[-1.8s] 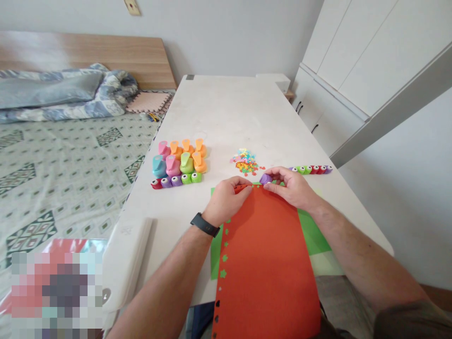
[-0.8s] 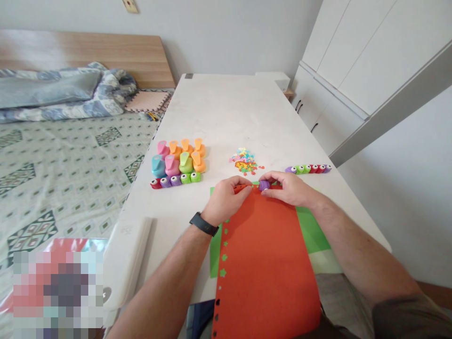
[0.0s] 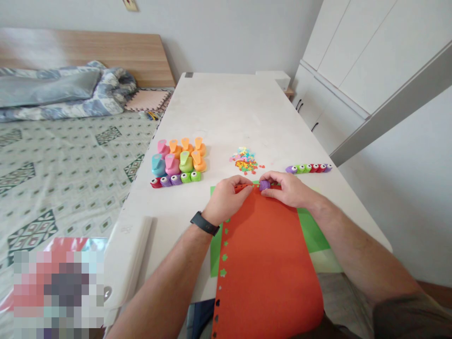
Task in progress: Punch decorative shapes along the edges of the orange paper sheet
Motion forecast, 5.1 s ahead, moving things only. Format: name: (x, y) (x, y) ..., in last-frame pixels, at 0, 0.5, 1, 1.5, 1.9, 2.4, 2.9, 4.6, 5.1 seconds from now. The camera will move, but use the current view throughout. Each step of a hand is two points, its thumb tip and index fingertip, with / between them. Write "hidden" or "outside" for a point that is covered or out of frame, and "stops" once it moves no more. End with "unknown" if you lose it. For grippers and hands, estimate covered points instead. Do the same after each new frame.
small purple craft punch: (265, 186) (265, 185) (265, 186) (265, 182) (267, 171) (270, 167) (256, 159) (203, 173) (204, 176)
right hand: (263, 193)/(261, 187) (263, 193)/(262, 189) (262, 193)/(262, 190) (263, 188)/(260, 182) (268, 172)/(265, 170) (275, 162)/(265, 167) (251, 153)/(253, 161) (200, 180)/(201, 178) (203, 181)/(200, 175)

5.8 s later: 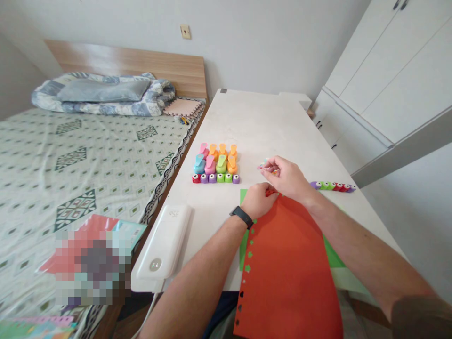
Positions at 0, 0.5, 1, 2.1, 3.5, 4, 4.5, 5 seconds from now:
orange paper sheet: (288, 260) (291, 260) (294, 253) (296, 245) (297, 251) (294, 252) (295, 250) (296, 248)
small purple craft punch: (314, 185) (314, 185) (314, 185) (317, 174) (299, 184) stops
right hand: (263, 171)/(266, 169) (337, 168)/(342, 164) (345, 170)/(350, 165) (321, 177)/(322, 173) (302, 191)/(303, 183) stops

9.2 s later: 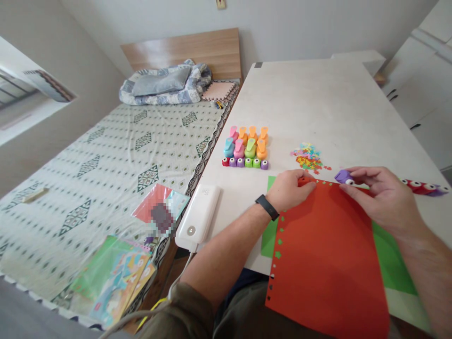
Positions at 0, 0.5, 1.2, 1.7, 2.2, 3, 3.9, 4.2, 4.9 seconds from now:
small purple craft punch: hidden (346, 176) (346, 174) (346, 177) (343, 183) stops

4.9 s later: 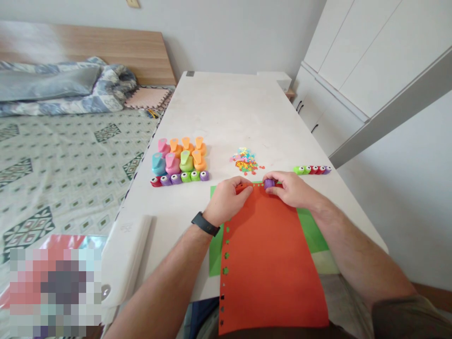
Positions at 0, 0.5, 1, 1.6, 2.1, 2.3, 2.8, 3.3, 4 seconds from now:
orange paper sheet: (267, 249) (266, 248) (267, 249) (264, 250) (265, 253) (267, 257) (274, 267) stops
small purple craft punch: (269, 184) (268, 183) (273, 167) (276, 165) (284, 162) (283, 164) (281, 173) (284, 168) (273, 165)
left hand: (251, 188)/(252, 188) (250, 187)/(250, 187) (249, 187)/(249, 188) (247, 187)/(248, 189) (255, 200)/(259, 201) (257, 211)/(263, 211) (261, 228)/(267, 226) stops
right hand: (267, 190)/(265, 187) (267, 190)/(262, 183) (274, 168)/(270, 166) (282, 161)/(272, 164) (290, 158)/(278, 160) (290, 161)/(279, 163) (286, 169)/(277, 175) (290, 157)/(277, 170) (272, 157)/(273, 166)

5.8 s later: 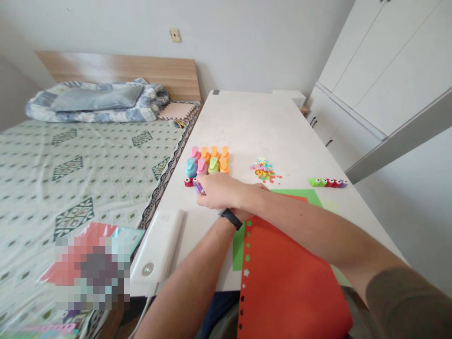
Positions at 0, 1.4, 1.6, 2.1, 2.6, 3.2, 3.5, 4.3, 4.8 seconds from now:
orange paper sheet: hidden (285, 260) (282, 260) (283, 258) (287, 255) (286, 252) stops
small purple craft punch: (198, 187) (185, 189) stops
small green craft punch: (314, 182) (314, 182) (314, 181) (315, 180) (294, 182) (290, 182) stops
right hand: (201, 196)/(200, 189) (248, 170)/(251, 167) (295, 167)/(297, 162) (315, 182)/(315, 180) (294, 187)/(296, 183) (291, 189)/(289, 180) (289, 189)/(287, 178) (288, 188)/(289, 178) (288, 189)/(291, 178)

